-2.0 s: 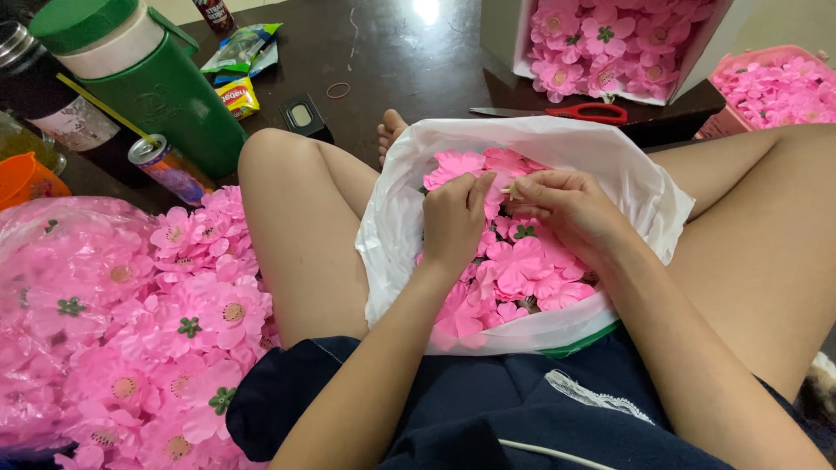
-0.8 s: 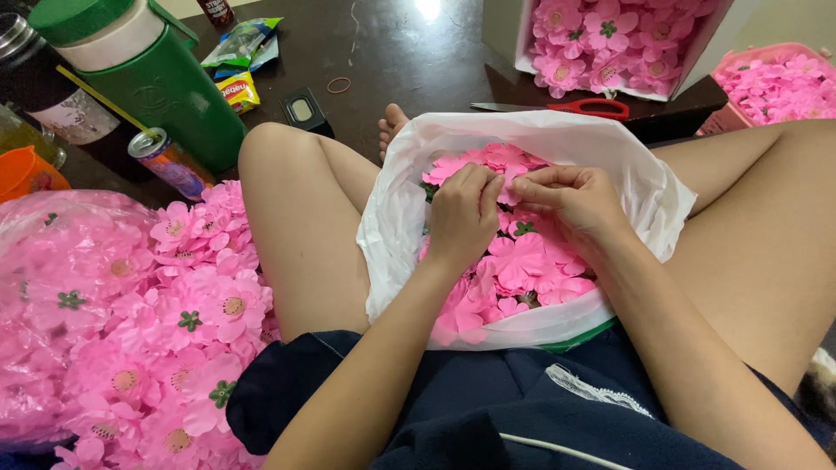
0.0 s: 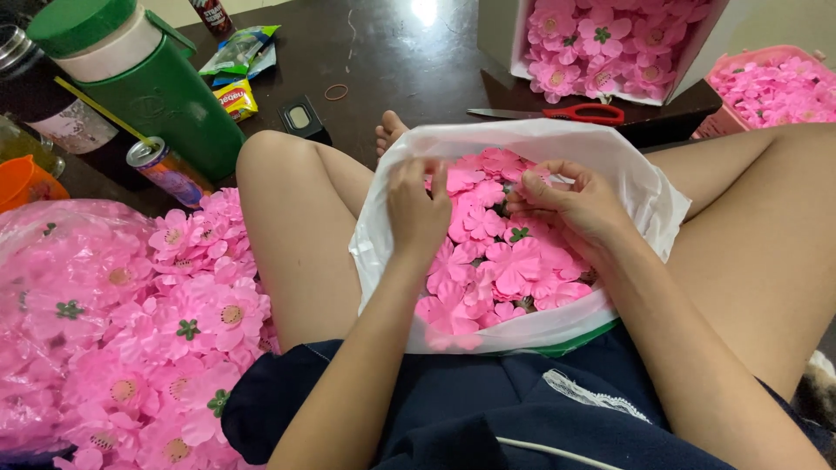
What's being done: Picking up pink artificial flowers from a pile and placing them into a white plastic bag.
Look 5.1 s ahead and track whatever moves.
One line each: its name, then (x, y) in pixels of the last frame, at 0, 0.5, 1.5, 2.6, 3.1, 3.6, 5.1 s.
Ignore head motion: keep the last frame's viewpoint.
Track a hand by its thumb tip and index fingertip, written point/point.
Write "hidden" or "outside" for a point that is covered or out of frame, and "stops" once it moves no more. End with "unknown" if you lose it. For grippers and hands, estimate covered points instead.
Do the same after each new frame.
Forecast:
pink artificial flower: (533, 180) (528, 185) (547, 154) (485, 192) (494, 189) (514, 187) (583, 157)
pink fabric petal layer: hidden (452, 162) (493, 173) hidden hidden hidden hidden
left hand: (442, 171)/(438, 169) (449, 182)/(439, 163) (505, 189)/(479, 157) (478, 175)/(482, 172) (481, 179)/(485, 173) (494, 191)/(485, 159) (524, 251)/(504, 229)
right hand: (523, 175)/(529, 175) (510, 184)/(517, 180) (517, 180)/(550, 144) (478, 207)/(491, 185) (495, 187)/(521, 170) (487, 181)/(495, 173) (572, 148)/(577, 155)

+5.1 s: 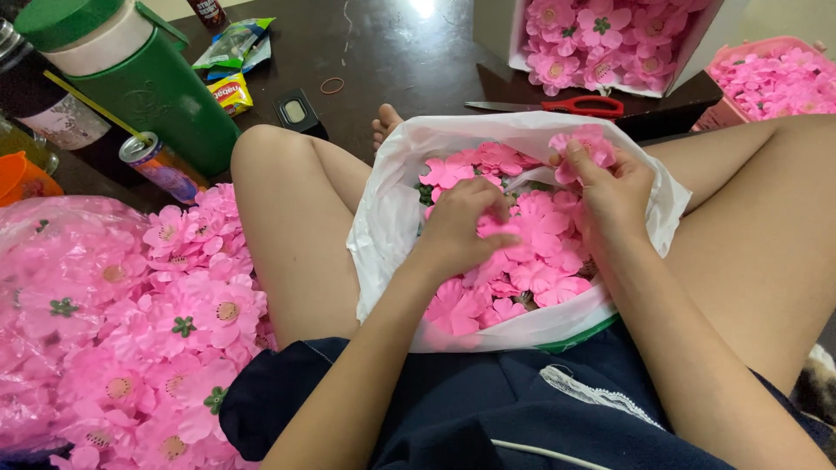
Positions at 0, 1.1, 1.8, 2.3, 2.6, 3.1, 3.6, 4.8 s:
pink artificial flower: (583, 150) (535, 165) (512, 169) (523, 167) (517, 169) (562, 149) (469, 189) (481, 184)
pink fabric petal layer: hidden (475, 193) (482, 198) (478, 198) (477, 183) (461, 181) (463, 166) hidden
left hand: (522, 246)/(501, 224) (479, 179)/(453, 206) (465, 168)/(449, 215) (449, 161)/(444, 157) (502, 179)/(464, 148) (458, 172)/(447, 175) (456, 193)/(457, 172) (474, 182)/(482, 176)
right hand: (571, 140)/(576, 147) (514, 165)/(529, 177) (490, 211)/(506, 169) (498, 212)/(516, 174) (495, 193)/(511, 156) (527, 169)/(560, 145) (463, 217)/(481, 191) (471, 199)/(522, 174)

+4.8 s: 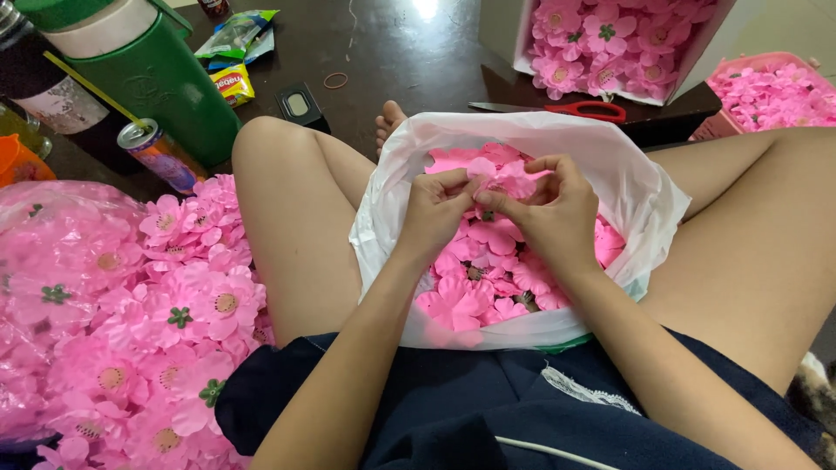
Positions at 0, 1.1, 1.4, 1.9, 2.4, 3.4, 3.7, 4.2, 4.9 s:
pink artificial flower: (487, 184) (515, 181) (526, 172) (523, 169) (445, 150) (495, 177) (492, 179) (493, 186) (489, 185)
green plastic calyx: hidden hidden (489, 210) (489, 210) (489, 210) (506, 173) (500, 172) (502, 182) (501, 181)
left hand: (480, 182)/(489, 176) (477, 179)/(469, 161) (477, 161)/(468, 161) (527, 182)/(521, 172) (444, 171)/(439, 147) (490, 187)/(481, 174) (487, 184)/(478, 173) (490, 192)/(480, 181) (487, 189)/(483, 180)
right hand: (478, 198)/(529, 175) (487, 182)/(517, 197) (497, 177)/(523, 174) (513, 176)/(524, 155) (479, 212)/(492, 192) (515, 175)/(511, 163) (505, 180)/(503, 167) (500, 193)/(506, 176) (501, 197)/(503, 171)

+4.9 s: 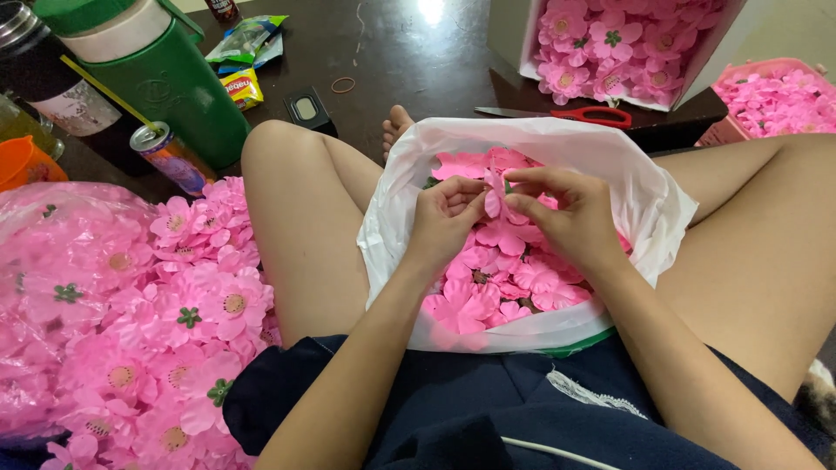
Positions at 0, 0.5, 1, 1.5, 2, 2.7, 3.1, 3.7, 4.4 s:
pink artificial flower: (495, 191) (495, 195) (504, 201) (497, 198) (499, 199) (501, 196) (503, 196) (515, 192) (493, 197)
left hand: (493, 195)/(489, 185) (489, 193)/(489, 190) (497, 206)/(492, 196) (491, 202)/(497, 199) (492, 211)/(495, 200) (485, 217)/(488, 209) (489, 214)/(500, 209) (491, 213)/(506, 204) (495, 217)/(497, 215)
right hand: (507, 202)/(508, 176) (510, 205)/(504, 180) (512, 194)/(514, 208) (508, 200)/(502, 187) (513, 205)/(512, 189) (513, 206)/(509, 186) (517, 190)/(517, 188) (525, 196)/(523, 190) (510, 197)/(507, 199)

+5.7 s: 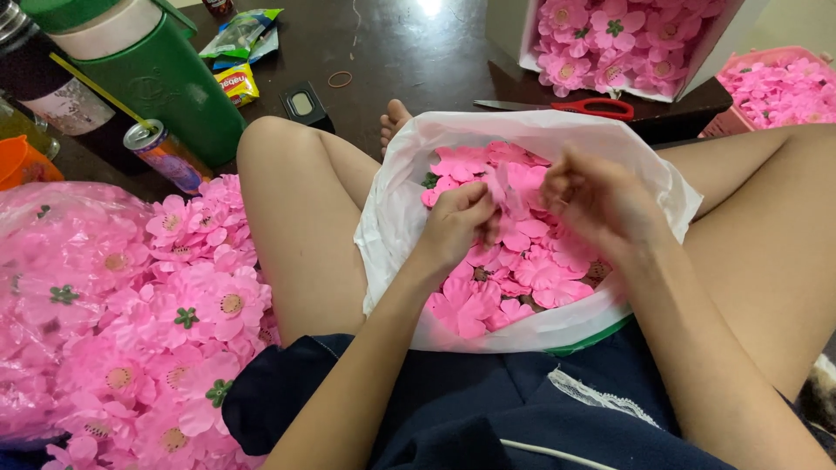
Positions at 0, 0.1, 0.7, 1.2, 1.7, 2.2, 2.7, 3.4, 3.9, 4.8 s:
pink artificial flower: (506, 193) (504, 193) (514, 199) (492, 206) (511, 178) (525, 183) (533, 193) (515, 187) (499, 187) (518, 196)
left hand: (496, 197)/(498, 212) (496, 201)/(505, 211) (499, 203)/(501, 189) (476, 202)/(477, 198) (500, 201)/(488, 179) (514, 198)/(511, 191) (523, 217)/(512, 217) (505, 206)/(513, 207) (492, 201)/(498, 202) (488, 194)/(505, 219)
right hand: (578, 140)/(565, 167) (541, 164)/(537, 182) (515, 208)/(521, 198) (502, 213)/(497, 191) (554, 165)/(550, 146) (531, 194)/(538, 177) (540, 204)/(537, 188) (530, 194)/(527, 175) (544, 138)/(546, 136) (522, 196)/(524, 193)

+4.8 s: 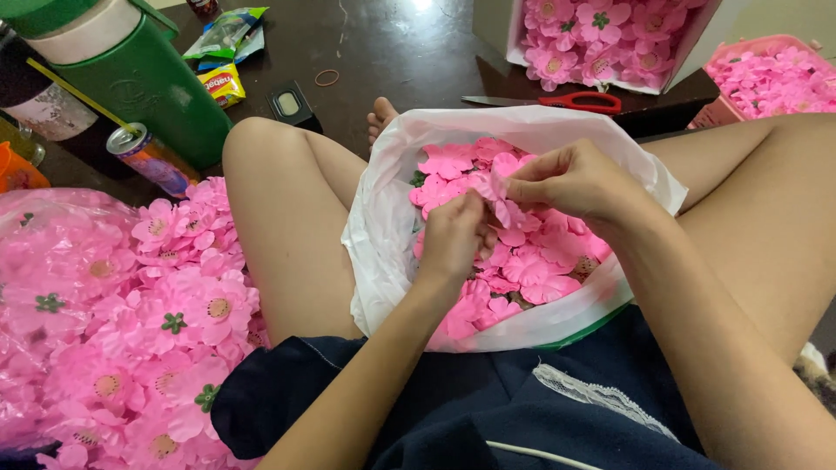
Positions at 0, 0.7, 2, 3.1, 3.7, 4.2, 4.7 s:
pink artificial flower: (502, 193) (504, 192) (480, 174) (507, 192) (504, 199) (504, 199) (515, 174)
left hand: (472, 192)/(490, 216) (497, 194)/(494, 215) (469, 178)/(478, 198) (465, 179)/(472, 184) (473, 179)/(477, 188) (451, 171)/(463, 181) (500, 192)/(491, 195)
right hand: (505, 192)/(508, 190) (511, 198)/(509, 185) (514, 129)/(504, 139) (502, 189)/(517, 205) (499, 198)/(511, 210) (495, 209)/(507, 208) (489, 193)/(515, 162)

